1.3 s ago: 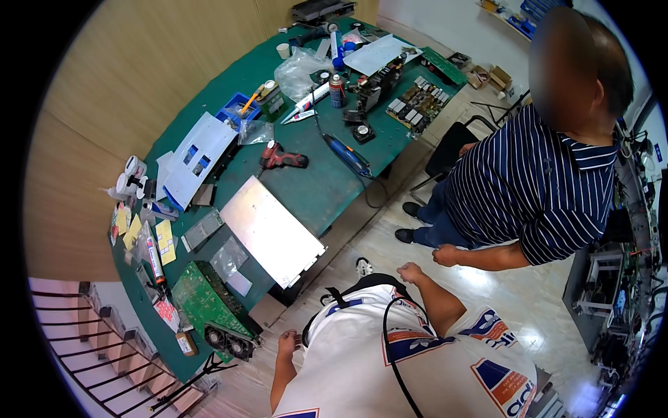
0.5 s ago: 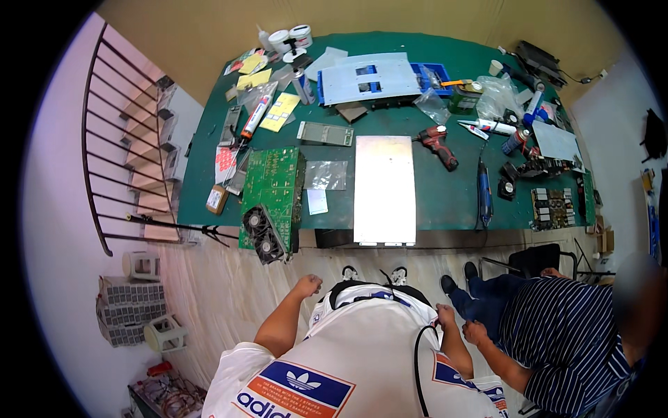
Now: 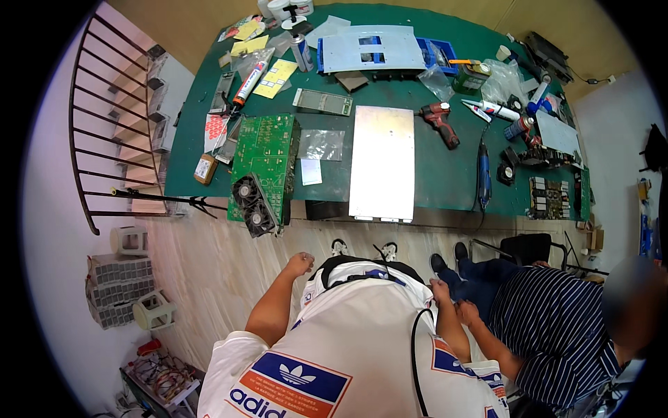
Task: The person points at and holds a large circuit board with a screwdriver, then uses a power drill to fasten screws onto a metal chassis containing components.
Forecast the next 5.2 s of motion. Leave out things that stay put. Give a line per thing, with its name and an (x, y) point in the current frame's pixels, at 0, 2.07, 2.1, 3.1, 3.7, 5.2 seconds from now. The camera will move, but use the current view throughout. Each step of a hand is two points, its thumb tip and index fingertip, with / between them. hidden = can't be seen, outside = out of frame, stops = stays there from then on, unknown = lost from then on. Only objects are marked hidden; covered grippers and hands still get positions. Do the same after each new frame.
left hand: (312, 258)/(313, 260) (373, 203)/(372, 211) (372, 201)/(371, 209) (363, 198)/(358, 207) (360, 196)/(360, 208) (354, 199)/(359, 209)
right hand: (430, 278)/(428, 282) outside outside (334, 342)/(332, 339) (375, 349)/(373, 347) (373, 344)/(371, 343)

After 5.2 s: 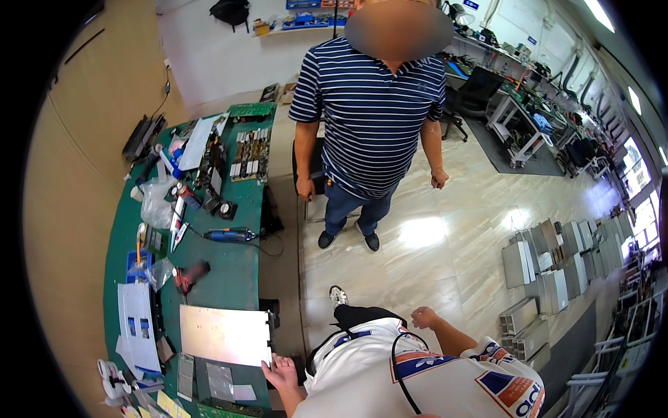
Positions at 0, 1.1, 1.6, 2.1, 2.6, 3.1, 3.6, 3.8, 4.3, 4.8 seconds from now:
silver metal chassis: (224, 335) (224, 335) (224, 335) (224, 335) (224, 335) (224, 335) (224, 335) (224, 335) (224, 335) (195, 353)
left hand: (260, 361)/(270, 356) (258, 355)/(267, 353) (257, 353)/(265, 352) (255, 350)/(266, 349) (262, 351)/(269, 350) (276, 371)/(281, 365) (281, 381)/(286, 375) (277, 377)/(281, 372) (275, 382)/(278, 376) (283, 382)/(287, 376)
right hand: (411, 316)/(411, 317) (405, 327)/(406, 331) (402, 313)/(402, 315) (404, 318)/(404, 322) (405, 327)/(404, 333) (410, 323)/(412, 326) (368, 294)/(368, 295) (381, 298)/(384, 300) (305, 273)/(308, 275) (270, 309)/(272, 303)

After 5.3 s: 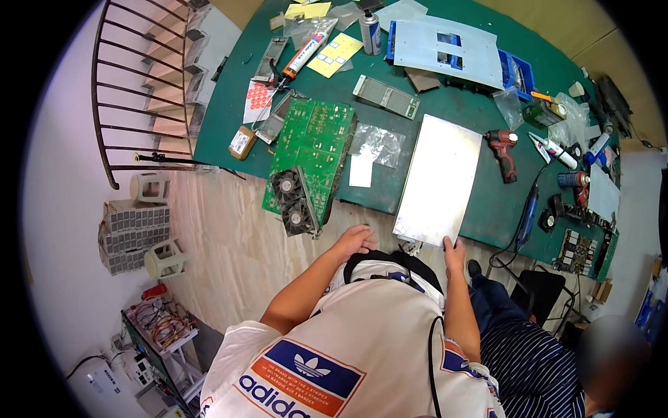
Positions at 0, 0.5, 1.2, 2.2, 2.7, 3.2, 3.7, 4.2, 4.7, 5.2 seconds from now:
silver metal chassis: (438, 180) (440, 181) (436, 179) (424, 169) (431, 173) (432, 179) (438, 182) (433, 182) (433, 181) (430, 176)
red and black power drill: (504, 152) (504, 152) (504, 152) (504, 152) (504, 152) (504, 152) (504, 152) (503, 146) (508, 146) (488, 255)
left hand: (370, 230)/(373, 232) (368, 227)/(373, 229) (388, 223)/(381, 216) (370, 214)/(369, 205) (376, 215)/(381, 215) (382, 208)/(382, 211) (394, 222)/(386, 220) (390, 226)/(375, 219) (387, 224)/(369, 217) (386, 214)/(371, 198)
right hand: (447, 236)/(448, 235) (444, 235)/(446, 233) (437, 232)/(432, 231) (402, 235)/(435, 227) (419, 234)/(446, 229) (431, 234)/(434, 228) (443, 231)/(439, 232) (498, 167)/(510, 159) (496, 150)/(500, 153) (465, 248)/(475, 237)

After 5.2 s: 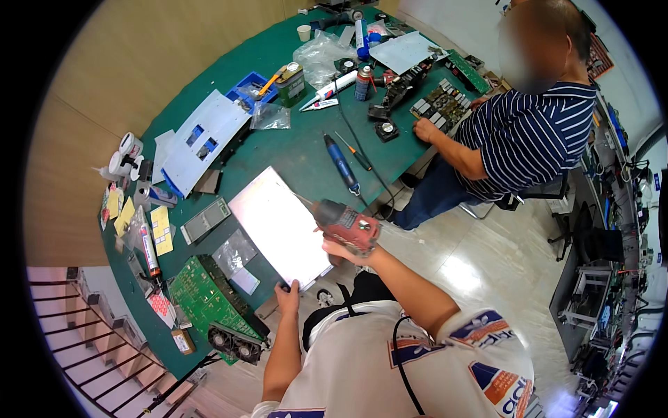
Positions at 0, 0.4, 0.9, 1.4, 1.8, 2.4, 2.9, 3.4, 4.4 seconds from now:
red and black power drill: (344, 230) (368, 309) (364, 346) (353, 356) (349, 359) (350, 359) (351, 360) (358, 360) (388, 361)
left hand: (294, 281)/(279, 283) (293, 288)/(279, 282) (306, 298)/(306, 288) (317, 322)/(329, 313) (319, 326)/(327, 318) (323, 322)/(331, 323) (324, 325)/(332, 324) (329, 324)/(335, 324) (362, 320)/(363, 323)
right hand: (324, 249)/(324, 232) (354, 308)/(356, 297) (358, 340)/(353, 312) (345, 333)/(343, 323) (344, 327)/(344, 313) (343, 334)/(347, 316) (345, 333)/(348, 317) (348, 339)/(351, 321) (366, 342)/(378, 321)

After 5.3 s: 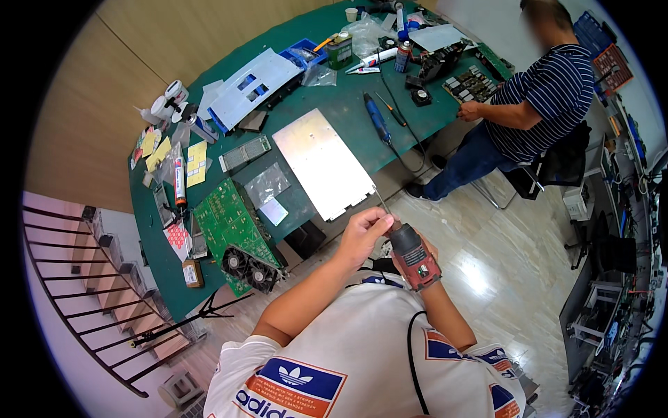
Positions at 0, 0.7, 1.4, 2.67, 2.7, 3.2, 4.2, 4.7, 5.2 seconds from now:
red and black power drill: (413, 256) (419, 254) (425, 215) (340, 110) (339, 111) (344, 109) stops
screwdriver with green and orange handle: (389, 108) (389, 108) (389, 108) (389, 108) (389, 108) (388, 105) (467, 105) (498, 122) (503, 123)
left hand: (391, 218)/(395, 221) (399, 217)/(402, 223) (391, 204)/(398, 205) (362, 200)/(363, 202) (364, 199)/(365, 201) (366, 188)/(367, 189) (400, 145)/(395, 143) (445, 135)/(445, 123) (449, 132)/(444, 117)
right hand: (390, 251)/(400, 231) (398, 255)/(408, 233) (417, 229)/(419, 203) (332, 114)/(336, 114) (331, 114)/(335, 114) (384, 109)/(386, 106) (465, 122)/(465, 108) (501, 124)/(500, 125) (516, 126)/(506, 127)

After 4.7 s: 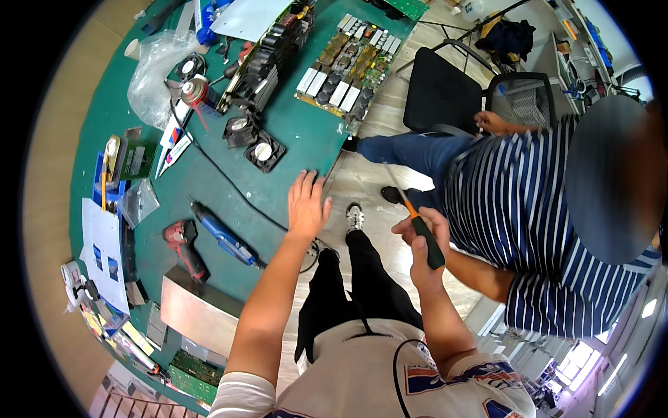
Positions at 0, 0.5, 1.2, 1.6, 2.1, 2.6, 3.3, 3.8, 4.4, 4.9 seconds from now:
screwdriver with green and orange handle: (413, 213) (425, 139) (415, 116) (411, 118) (410, 125) (408, 118) (406, 92) (424, 86) (443, 71) (434, 45)
left hand: (328, 200)/(322, 179) (335, 175)/(320, 151) (330, 181)/(317, 157) (329, 183)/(317, 158) (328, 182)/(316, 157) (328, 185)/(316, 160) (330, 187)/(316, 164) (329, 189)/(315, 167) (326, 194)/(312, 175) (322, 206)/(308, 186)
right hand: (419, 237)/(420, 211) (453, 148)/(432, 141) (424, 119)/(423, 113) (421, 121)/(417, 118) (420, 129)/(415, 124) (416, 121)/(413, 117) (410, 96)/(411, 92) (435, 85)/(428, 84) (461, 65)/(447, 69) (445, 36)/(438, 43)

